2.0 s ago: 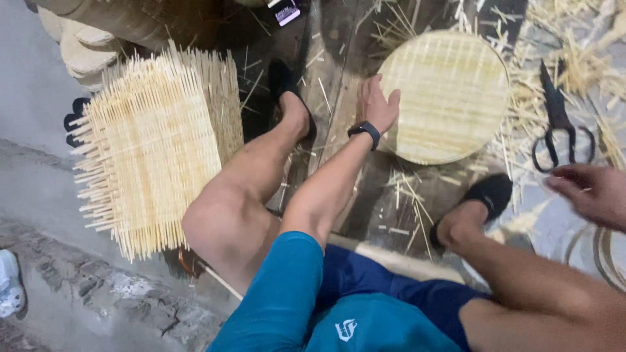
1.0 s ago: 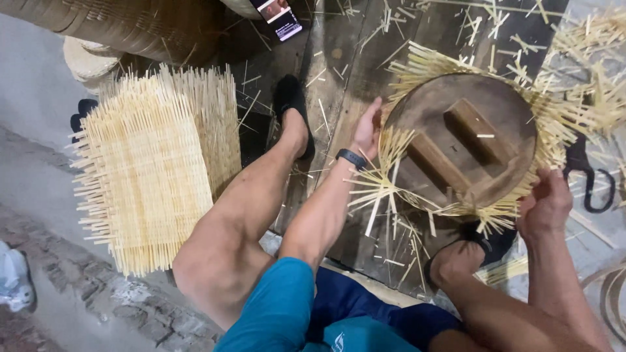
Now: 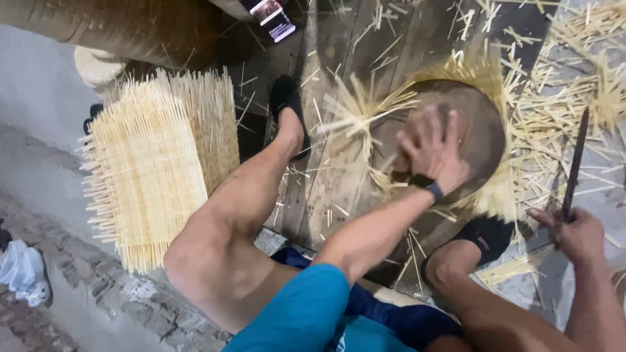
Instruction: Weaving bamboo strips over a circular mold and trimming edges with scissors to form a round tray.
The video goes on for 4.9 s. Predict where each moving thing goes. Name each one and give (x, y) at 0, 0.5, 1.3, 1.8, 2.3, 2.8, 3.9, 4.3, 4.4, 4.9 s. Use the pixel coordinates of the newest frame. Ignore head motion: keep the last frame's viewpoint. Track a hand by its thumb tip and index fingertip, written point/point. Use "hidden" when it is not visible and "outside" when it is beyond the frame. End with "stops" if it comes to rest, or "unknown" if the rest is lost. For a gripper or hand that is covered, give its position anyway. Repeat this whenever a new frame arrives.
round woven bamboo tray: (438, 143) (462, 131) (450, 142) (450, 140) (450, 145) (443, 144) (439, 150) (444, 152) (436, 152) (434, 155)
round wooden mold: (439, 142) (463, 130) (451, 140) (451, 139) (451, 144) (443, 144) (439, 150) (444, 152) (436, 152) (435, 154)
large black scissors: (573, 181) (578, 183) (597, 144) (553, 134) (564, 136) (554, 150) (546, 128) (564, 124) (556, 135) (558, 132)
left hand: (467, 158)/(435, 109) (473, 166)/(439, 92) (464, 168)/(437, 101) (456, 175)/(451, 103) (442, 185)/(465, 112) (466, 181)/(425, 126) (430, 196)/(428, 170) (422, 199)/(426, 171) (409, 197)/(419, 174) (465, 180)/(436, 126)
right hand: (538, 213)/(553, 226) (538, 216)/(549, 235) (540, 188)/(563, 193) (542, 175)/(570, 179) (539, 175)/(571, 182) (538, 191)/(550, 186) (537, 167)/(554, 166) (522, 164)/(557, 148) (531, 165)/(552, 160) (518, 174)/(559, 170)

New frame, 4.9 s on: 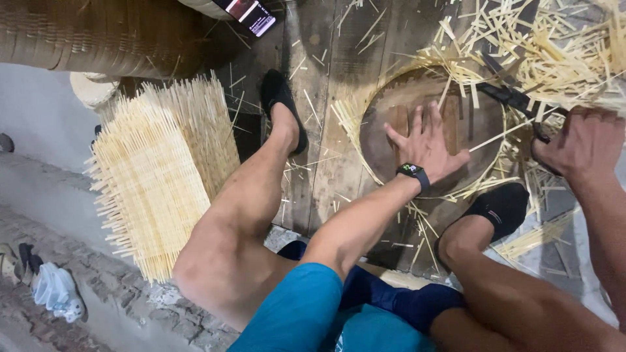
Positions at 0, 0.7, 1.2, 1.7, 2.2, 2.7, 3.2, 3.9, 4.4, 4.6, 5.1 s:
large black scissors: (518, 102) (541, 119) (520, 104) (549, 119) (550, 124) (550, 127) (471, 84) (532, 97) (527, 85) (537, 97) (565, 130)
left hand: (468, 155)/(431, 102) (454, 170)/(452, 105) (435, 178)/(461, 117) (422, 170)/(463, 126) (419, 163)/(454, 135) (415, 159)/(444, 147) (410, 167)/(435, 156) (465, 149)/(412, 108) (456, 163)/(430, 105) (456, 164)/(430, 107) (399, 174)/(437, 156)
right hand: (532, 141)/(579, 131) (562, 143)/(576, 135) (541, 139)/(571, 129) (551, 149)/(573, 137) (545, 143)/(565, 132) (543, 135)/(563, 132) (524, 124)/(544, 107) (552, 126)/(568, 124) (555, 122)/(565, 108) unknown

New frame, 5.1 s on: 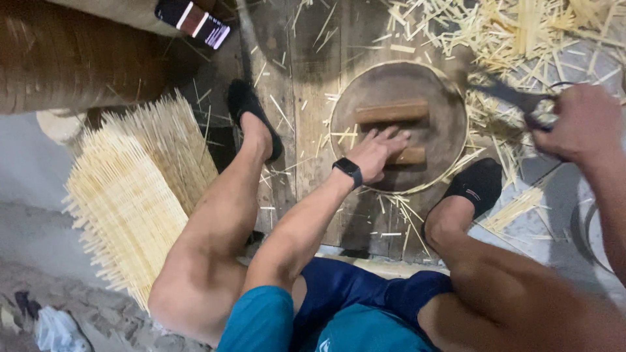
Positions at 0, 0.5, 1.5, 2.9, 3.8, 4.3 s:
round woven bamboo tray: (398, 127) (397, 129) (400, 132) (405, 117) (411, 102) (405, 102)
round wooden mold: (398, 127) (397, 129) (401, 134) (405, 117) (411, 102) (405, 102)
large black scissors: (523, 101) (490, 90) (504, 89) stops
left hand: (374, 165)/(408, 142) (369, 169)/(405, 145) (446, 78)/(434, 75) (336, 130)/(341, 133) (381, 160)/(382, 159) (376, 156)/(373, 147)
right hand: (534, 124)/(570, 121) (506, 110)/(532, 117) (462, 125)/(466, 126) (463, 143)/(456, 147) (447, 145)/(449, 147) (441, 152)/(444, 150)

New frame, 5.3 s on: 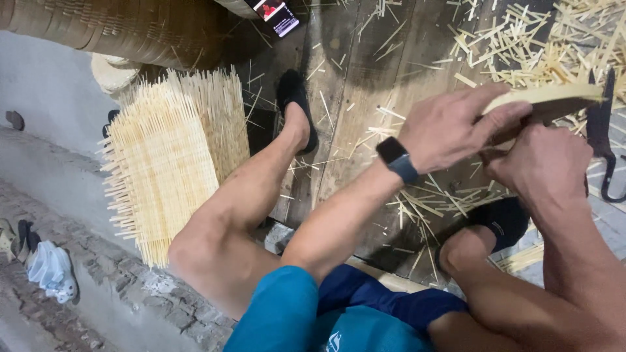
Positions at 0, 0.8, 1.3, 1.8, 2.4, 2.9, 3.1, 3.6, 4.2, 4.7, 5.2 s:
round woven bamboo tray: (523, 99) (529, 102) (540, 102) (536, 95) (413, 82) (414, 87) (453, 122) (473, 128) (472, 129) (476, 122) (486, 120)
round wooden mold: (538, 110) (536, 118) (546, 123) (556, 122) (515, 168) (461, 162) (457, 134) stops
left hand: (516, 128)/(510, 88) (488, 108)/(539, 93) (507, 111)/(536, 96) (514, 111)/(501, 97) (378, 67)/(377, 51) (317, 80)/(333, 87) (362, 100)/(375, 105) (391, 116)/(387, 110) (398, 103)/(394, 94) (409, 79)/(403, 70) (399, 129)/(394, 123)
right hand: (490, 149)/(527, 143) (477, 137)/(519, 151) (483, 142)/(513, 157) (483, 147)/(505, 159) (516, 187)/(549, 165) (493, 198)/(494, 178) (509, 190)/(499, 206) (531, 181)/(529, 181) (533, 178)/(529, 179) (529, 181)/(526, 182) (525, 185)/(526, 188)

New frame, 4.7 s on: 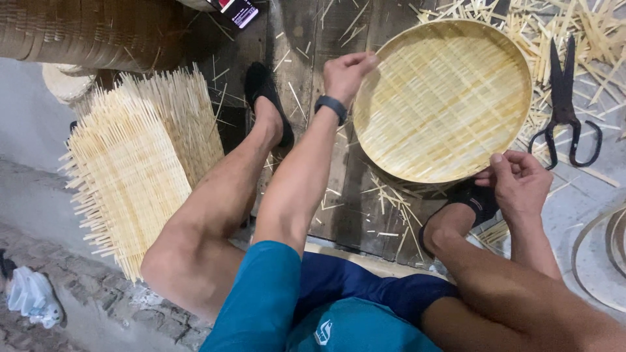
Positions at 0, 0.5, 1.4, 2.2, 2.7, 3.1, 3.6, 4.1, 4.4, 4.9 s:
round woven bamboo tray: (442, 101) (451, 98) (466, 84) hidden hidden hidden hidden hidden hidden hidden
square woven bamboo mat: (127, 184) (127, 184) (127, 184) (127, 184) (127, 184) (127, 184) (107, 200) (112, 201) (86, 154) (427, 98)
left hand: (372, 62)/(366, 54) (368, 115)/(363, 109) (397, 156)/(414, 145) unknown
right hand: (497, 154)/(494, 156) (493, 159)/(495, 161) (466, 178)/(460, 185) (472, 181)/(466, 188) (472, 181)/(467, 189) (474, 176)/(466, 181) (444, 169)/(431, 182) (450, 164)/(435, 178) (484, 152)/(467, 164) (486, 122)/(494, 109)

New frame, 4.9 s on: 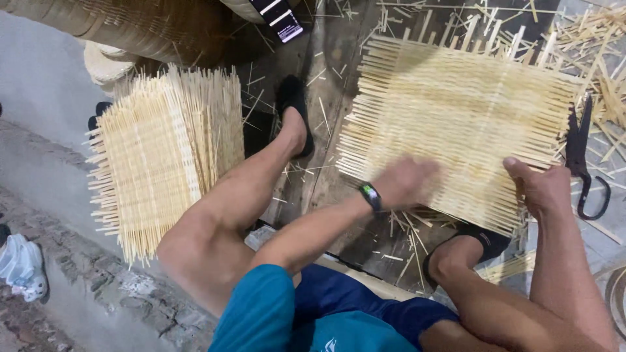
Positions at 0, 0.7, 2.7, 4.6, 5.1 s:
left hand: (417, 177)/(431, 159) (379, 121)/(374, 112) (425, 208)/(416, 199) (454, 234)/(452, 231) (527, 148)/(549, 138)

